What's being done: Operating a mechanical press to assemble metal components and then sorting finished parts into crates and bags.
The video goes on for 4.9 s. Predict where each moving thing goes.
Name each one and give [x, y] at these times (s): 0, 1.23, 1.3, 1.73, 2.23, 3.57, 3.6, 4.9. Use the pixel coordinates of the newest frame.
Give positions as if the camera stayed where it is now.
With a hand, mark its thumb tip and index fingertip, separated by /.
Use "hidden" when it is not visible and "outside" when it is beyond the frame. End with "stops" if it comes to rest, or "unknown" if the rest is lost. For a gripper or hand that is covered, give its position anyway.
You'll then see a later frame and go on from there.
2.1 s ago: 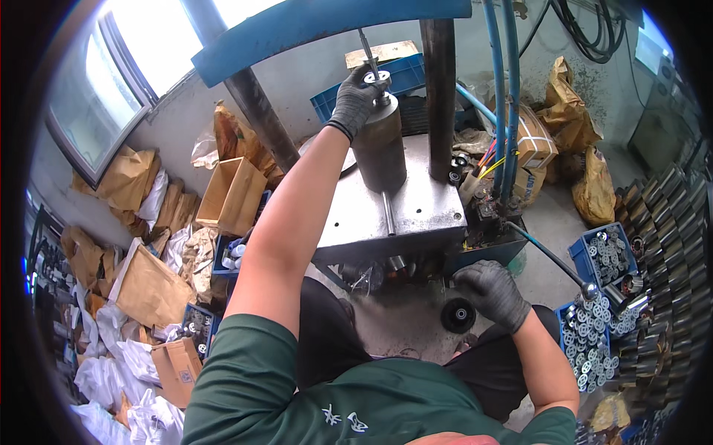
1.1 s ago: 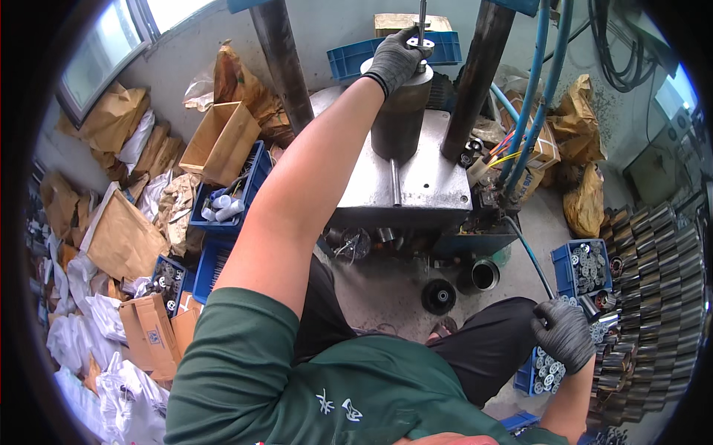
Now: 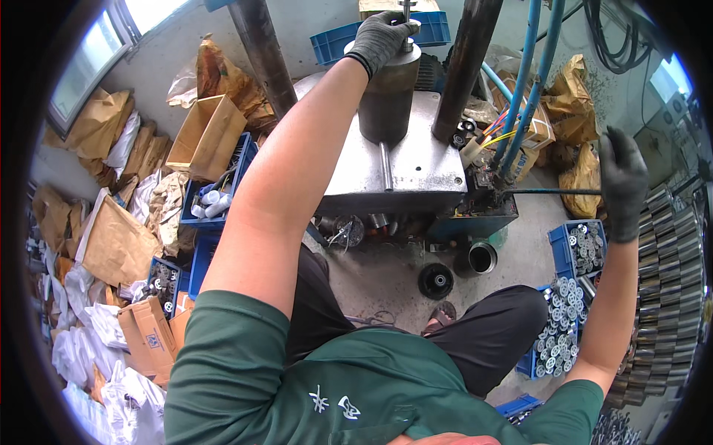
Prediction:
metal rotor shaft with disc: [408, 24] [406, 28] [406, 29] [406, 29] [407, 27] [463, 270] [462, 275] outside
press lever with ball knob: [560, 191] [533, 241] [533, 237] [533, 244] [541, 230] [540, 223] stops
left hand: [419, 27]/[407, 26] [419, 24]/[414, 24] [419, 24]/[414, 25] [420, 25]/[415, 24] [421, 25]/[417, 22] [461, 281]/[458, 273] [460, 287]/[455, 280] [412, 253]/[423, 253]
right hand: [605, 139]/[609, 128] [546, 297]/[544, 284] [549, 294]/[547, 280] [544, 302]/[542, 287] [573, 252]/[575, 239] [509, 270]/[492, 269] [487, 272]/[469, 272] outside

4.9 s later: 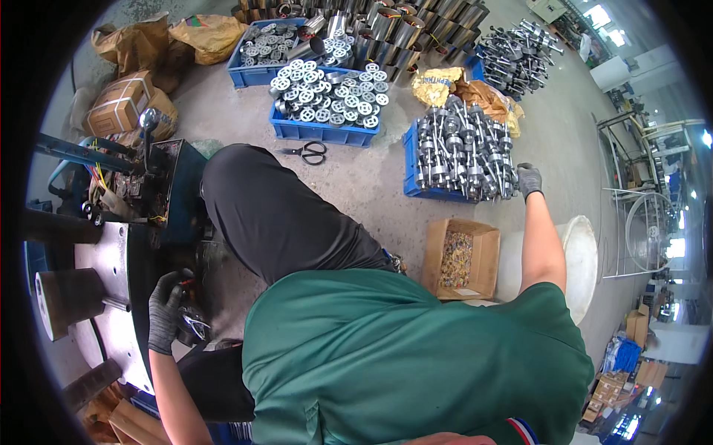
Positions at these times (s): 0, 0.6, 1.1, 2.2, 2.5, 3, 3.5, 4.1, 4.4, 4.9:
metal rotor shaft with disc: [514, 178] [499, 145] hidden hidden hidden hidden hidden hidden hidden hidden
left hand: [179, 289]/[181, 275] [184, 294]/[183, 281] [192, 308]/[186, 298] [133, 308]/[123, 295] [122, 312]/[115, 305] [122, 278]/[116, 271] [123, 265]/[120, 257] [209, 270]/[205, 261] [202, 280]/[190, 263] [163, 246]/[165, 231]
right hand: [516, 166]/[518, 168] [502, 137]/[512, 145] [491, 139]/[507, 149] [219, 145]/[218, 134] [194, 147]/[190, 135] [238, 109]/[236, 106] [214, 125]/[210, 124] [220, 222]/[220, 221] [319, 120]/[305, 105] [420, 149]/[424, 133]

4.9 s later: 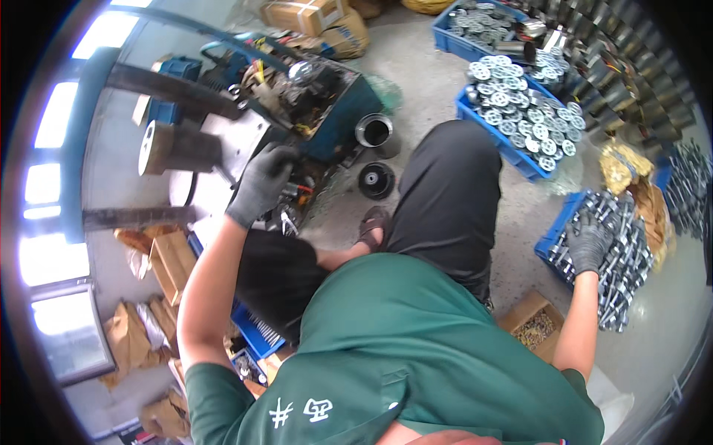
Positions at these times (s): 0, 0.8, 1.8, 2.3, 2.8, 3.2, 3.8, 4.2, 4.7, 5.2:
black round wheel part: [377, 180] [377, 180] [377, 180] [377, 180] [381, 182] [355, 198] [351, 191] stops
thin wire loop: hidden hidden hidden [360, 239] [360, 239] [360, 239] [360, 239] [363, 240] [357, 184] hidden
left hand: [290, 166]/[298, 155] [406, 122]/[412, 118] [366, 89]/[368, 83] [376, 189]/[371, 178] [381, 190]/[378, 182] [353, 199]/[348, 195] [360, 221]/[360, 214] [363, 244]/[366, 241] [359, 199]/[359, 191] [383, 147]/[381, 134]
right hand: [572, 224]/[585, 211] [583, 225]/[588, 219] [632, 169]/[633, 157] [629, 235]/[630, 227] [604, 227]/[605, 222] [595, 229]/[596, 226] [598, 251]/[595, 248] [602, 248]/[599, 246] [602, 252]/[599, 250] [592, 256]/[591, 253]

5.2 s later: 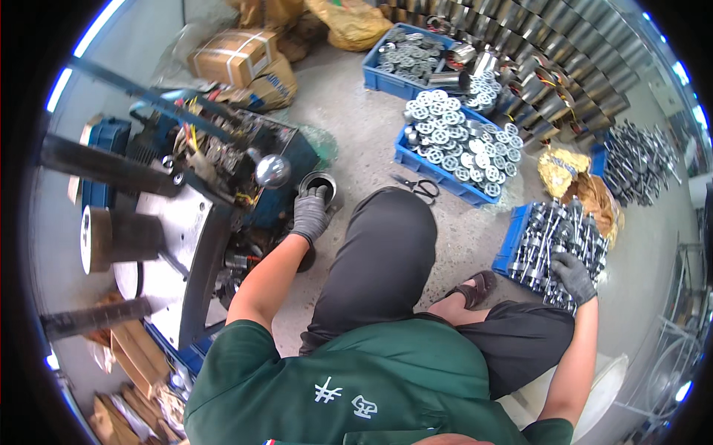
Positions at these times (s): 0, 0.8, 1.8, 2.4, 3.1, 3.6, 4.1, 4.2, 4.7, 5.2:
crumpled yellow-brown paper sack: [582, 187] [582, 187] [582, 187] [582, 187] [586, 191] [678, 287] hidden hidden outside outside
left hand: [329, 205]/[324, 192] [329, 192]/[324, 187] [467, 165]/[464, 158] [514, 261]/[517, 246] [498, 250]/[501, 236] [516, 252]/[523, 244] [518, 254]/[522, 249] [515, 250]/[519, 245] [501, 240]/[505, 237] [492, 228]/[493, 221]
right hand: [553, 265]/[551, 262] [608, 267]/[603, 262] [510, 314]/[511, 315] [606, 246]/[608, 244] [620, 213]/[618, 214] unknown

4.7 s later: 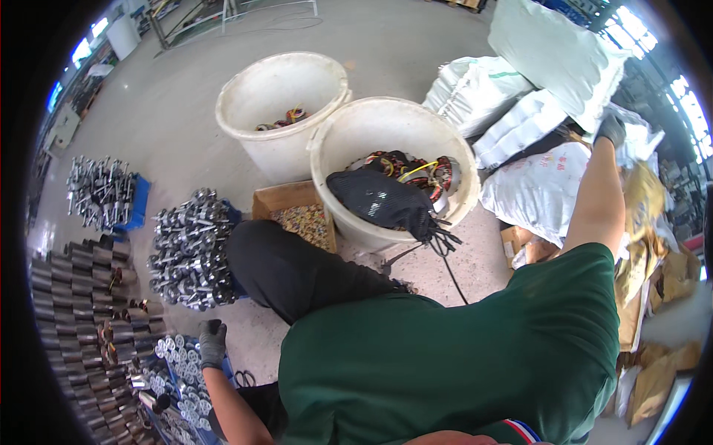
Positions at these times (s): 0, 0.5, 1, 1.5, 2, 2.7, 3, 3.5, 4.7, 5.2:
blue crate of rotor shafts: [195, 251] [195, 251] [195, 251] [194, 251] [194, 254] [202, 252] [204, 251] [209, 227] [175, 192] [175, 192]
left hand: [222, 326]/[218, 322] [221, 336]/[218, 334] [204, 312]/[209, 316] [203, 287]/[210, 291] [206, 287]/[205, 296] [217, 281]/[215, 295] [221, 278]/[219, 290] [240, 232]/[229, 255] [190, 327]/[185, 322] [197, 322]/[190, 317]
right hand: [611, 114]/[610, 118] [232, 114]/[226, 102] [182, 267]/[183, 256] [210, 268]/[192, 247] [206, 265]/[193, 247] [205, 255]/[195, 250] [206, 254]/[198, 247] [203, 215]/[194, 212] [171, 210]/[163, 212] [171, 253]/[163, 252]

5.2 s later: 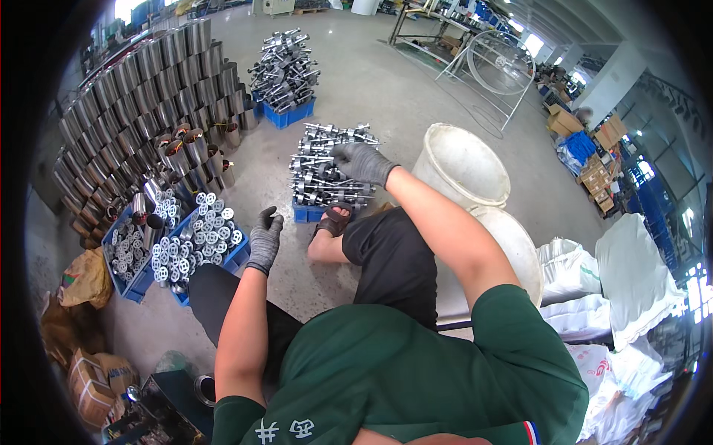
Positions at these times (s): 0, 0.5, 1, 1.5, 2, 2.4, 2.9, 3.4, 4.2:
left hand: [280, 218]/[275, 209] [272, 215]/[269, 206] [281, 212]/[276, 206] [296, 218]/[293, 210] [302, 224]/[298, 214] [305, 224]/[300, 215] [150, 234]/[149, 223] [179, 301]/[179, 303] [153, 233]/[145, 238]
right hand: [340, 163]/[333, 156] [331, 185]/[323, 175] [419, 181]/[416, 168] [434, 179]/[435, 166] [433, 187]/[433, 175] [437, 188]/[435, 177] [372, 161]/[361, 152] [317, 234]/[305, 231] [310, 218]/[302, 216]

